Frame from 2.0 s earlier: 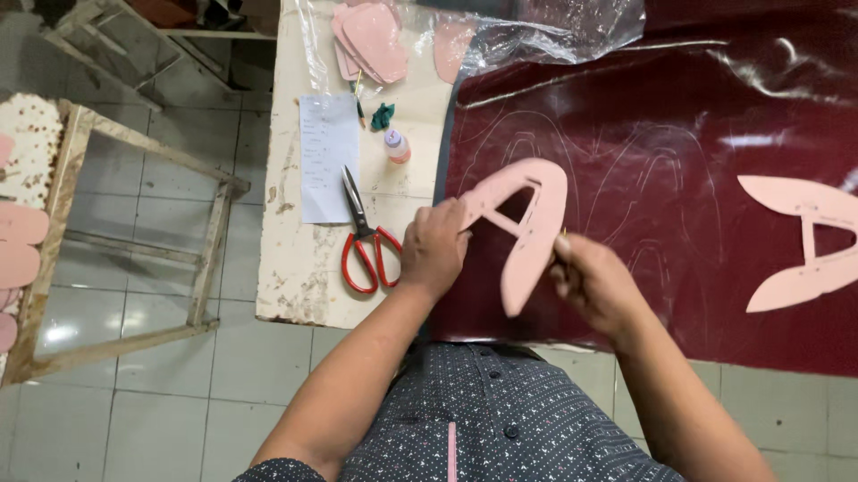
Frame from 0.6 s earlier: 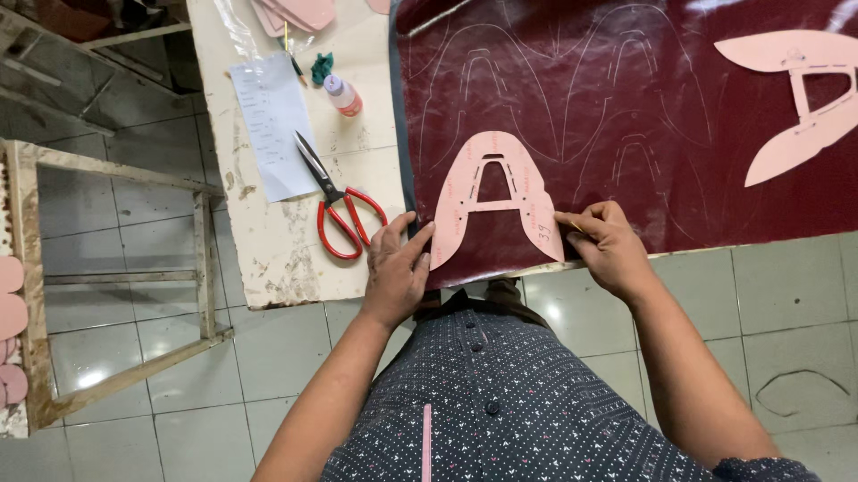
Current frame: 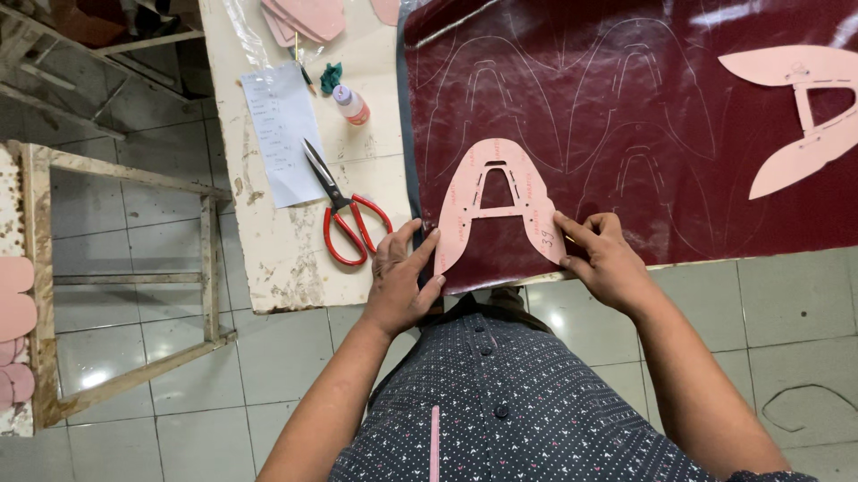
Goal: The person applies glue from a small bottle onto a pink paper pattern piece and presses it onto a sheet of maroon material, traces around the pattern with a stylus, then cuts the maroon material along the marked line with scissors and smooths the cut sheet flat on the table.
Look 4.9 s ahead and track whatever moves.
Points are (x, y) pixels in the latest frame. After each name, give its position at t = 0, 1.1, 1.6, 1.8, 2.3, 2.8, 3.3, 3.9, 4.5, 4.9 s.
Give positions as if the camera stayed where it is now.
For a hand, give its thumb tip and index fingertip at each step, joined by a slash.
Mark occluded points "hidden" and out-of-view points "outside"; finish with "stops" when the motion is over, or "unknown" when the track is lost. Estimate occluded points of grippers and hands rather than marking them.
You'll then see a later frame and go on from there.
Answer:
left hand: (440, 282)/(437, 233) (431, 269)/(436, 238) (433, 269)/(437, 238) (432, 270)/(437, 237) (428, 265)/(438, 236) (430, 267)/(438, 238) (433, 266)/(439, 237) (433, 267)/(439, 236) (423, 261)/(439, 236) (431, 267)/(438, 237)
right hand: (563, 262)/(558, 216) (579, 251)/(560, 224) (563, 261)/(560, 223) (563, 261)/(558, 223) (563, 262)/(559, 224) (576, 251)/(559, 225) (573, 251)/(558, 222) stops

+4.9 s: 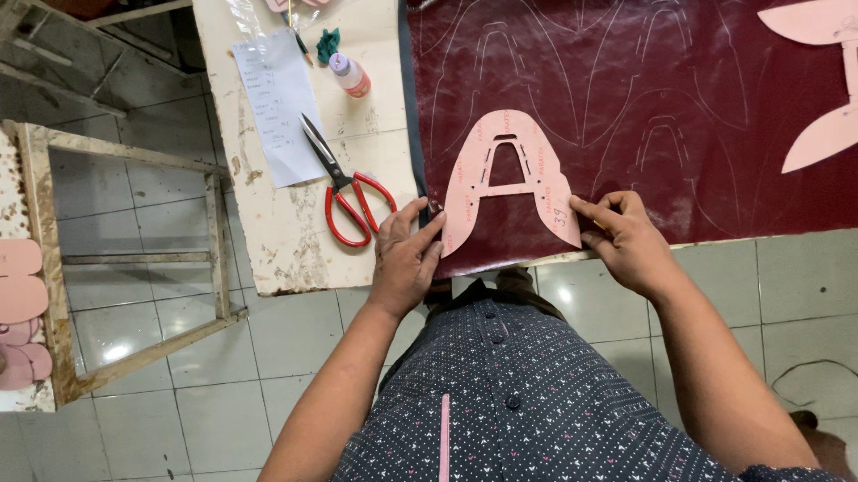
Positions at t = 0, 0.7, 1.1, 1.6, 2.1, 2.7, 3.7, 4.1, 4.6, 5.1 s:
thin gold stylus: hidden hidden hidden (584, 221) (475, 198) hidden (598, 238) (599, 262) (598, 258) (556, 198)
left hand: (438, 249)/(444, 217) (442, 250)/(447, 220) (442, 251)/(444, 220) (536, 256)/(554, 213) (537, 248)/(549, 210) (542, 229)/(553, 197) (534, 260)/(546, 214) (530, 255)/(546, 212) (513, 249)/(532, 206) (513, 240)/(519, 206)
right hand: (587, 237)/(574, 200) (591, 234)/(573, 200) (584, 237)/(576, 201) (578, 237)/(572, 201) (461, 211)/(461, 201) (434, 232)/(436, 230) (584, 237)/(586, 232) (589, 262)/(593, 254) (581, 257)/(583, 250) (542, 200)/(543, 193)

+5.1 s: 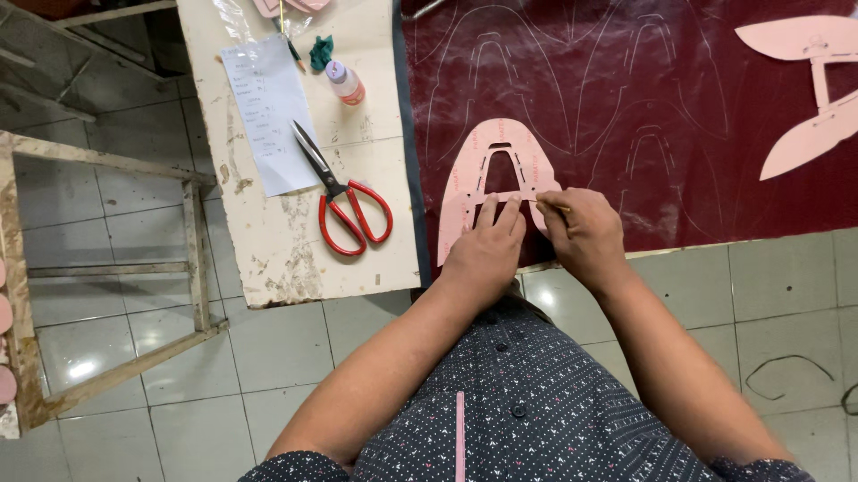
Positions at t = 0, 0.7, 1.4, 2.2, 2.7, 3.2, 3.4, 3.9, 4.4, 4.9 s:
thin gold stylus: (555, 205) (551, 192) (543, 189) (534, 187) hidden hidden hidden (496, 182) (500, 149) (519, 129)
left hand: (512, 247)/(517, 213) (511, 248)/(521, 213) (507, 254)/(513, 230) (454, 222)/(468, 199) (462, 216)/(467, 197) (449, 218)/(464, 193) (450, 220)/(463, 193) (450, 214)/(460, 194) (460, 215)/(466, 196) (466, 208)/(475, 181)
right hand: (541, 207)/(542, 200) (536, 194)/(538, 186) (489, 179)/(490, 172) (519, 191)/(514, 187) (486, 218)/(482, 209) (455, 277)/(448, 269) (455, 282)/(443, 272) (489, 189)/(489, 182) (489, 161)/(491, 154) (504, 135)/(504, 132)

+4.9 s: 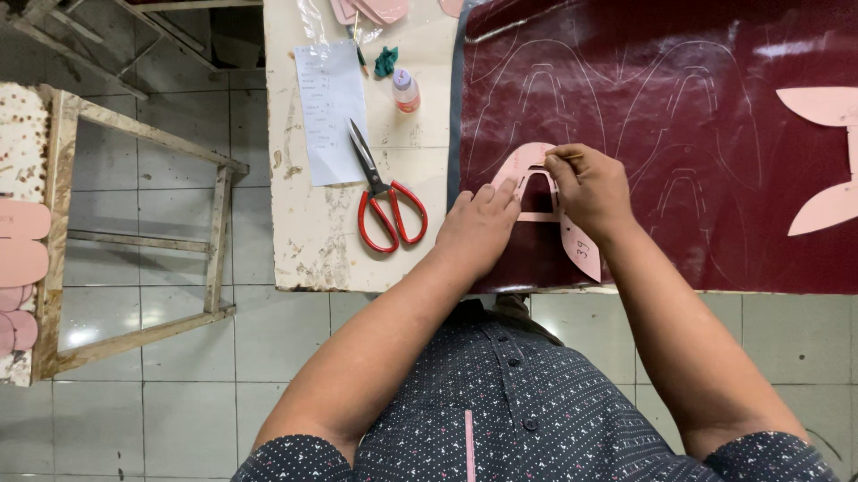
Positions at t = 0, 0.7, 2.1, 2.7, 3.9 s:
thin gold stylus: (563, 157) (580, 164) (583, 204) (603, 209) (538, 207)
left hand: (501, 224)/(513, 199) (501, 222)/(512, 203) (505, 226)/(533, 214) (503, 226)/(532, 214) (482, 234)/(507, 199)
right hand: (549, 160)/(548, 157) (563, 166)/(565, 162) (569, 205)/(569, 195) (585, 209)/(586, 206) (525, 212)/(524, 204)

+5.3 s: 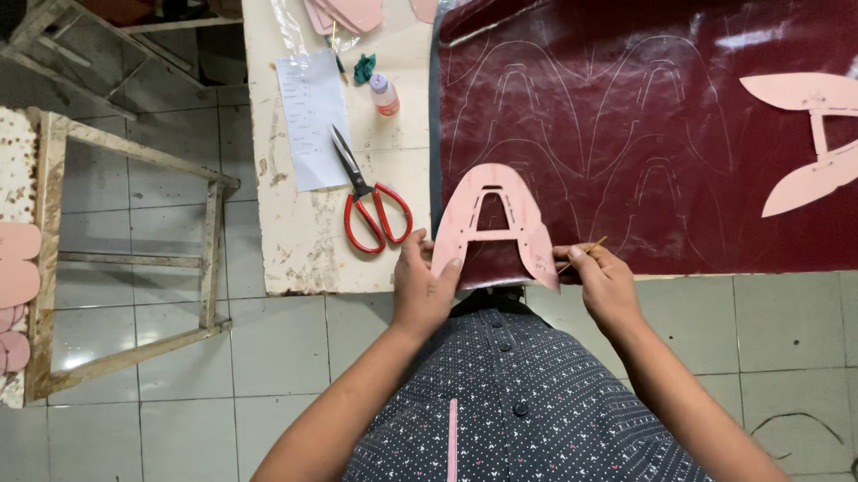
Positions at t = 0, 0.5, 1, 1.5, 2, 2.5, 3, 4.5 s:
pink A-shaped paper pattern: (492, 228) (360, 236) (402, 221) (294, 245) (256, 258) (283, 237) (290, 234) (299, 228)
thin gold stylus: (582, 254) (608, 238) (594, 211) (577, 150) (558, 138) (569, 65) (559, 29) hidden
left hand: (454, 262)/(423, 234) (413, 249)/(443, 247) (446, 247)/(480, 243) (295, 254)/(312, 245) (282, 253)/(306, 245) (282, 242)/(310, 240) (287, 243)/(309, 237) (268, 268)/(288, 273)
right hand: (575, 250)/(558, 253) (614, 223)/(586, 234) (594, 199)/(574, 211) (555, 152)/(553, 146) (536, 137)/(538, 133) (543, 59)/(546, 56) (530, 14)/(537, 16) (373, 239)/(388, 216)

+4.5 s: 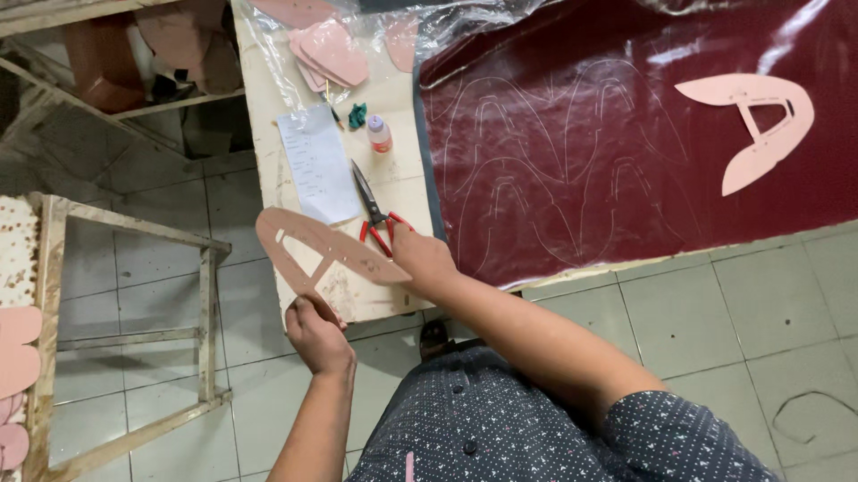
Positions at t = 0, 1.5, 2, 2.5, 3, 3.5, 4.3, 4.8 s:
pink A-shaped paper pattern: (322, 257) (378, 246) stops
red-handled scissors: (377, 218) (488, 331) (565, 281) (628, 337) (600, 315) (592, 314) (580, 303) (577, 257)
glossy maroon sheet: (637, 134) (637, 134) (637, 134) (637, 134) (637, 134) (673, 165) (661, 170) (674, 157)
left hand: (297, 298)/(316, 301) (527, 327)/(539, 318) (588, 279)/(592, 270) (543, 278)/(546, 276) (570, 267)/(575, 271) (590, 258)/(593, 268) (588, 261)/(587, 282) (596, 258)/(602, 271)
right hand: (390, 260)/(401, 237) (743, 147)/(751, 141) (615, 315)/(603, 297) (670, 348)/(644, 346) (650, 319)/(618, 332) (633, 316)/(605, 330) (612, 311)/(595, 326) (612, 259)/(593, 279)

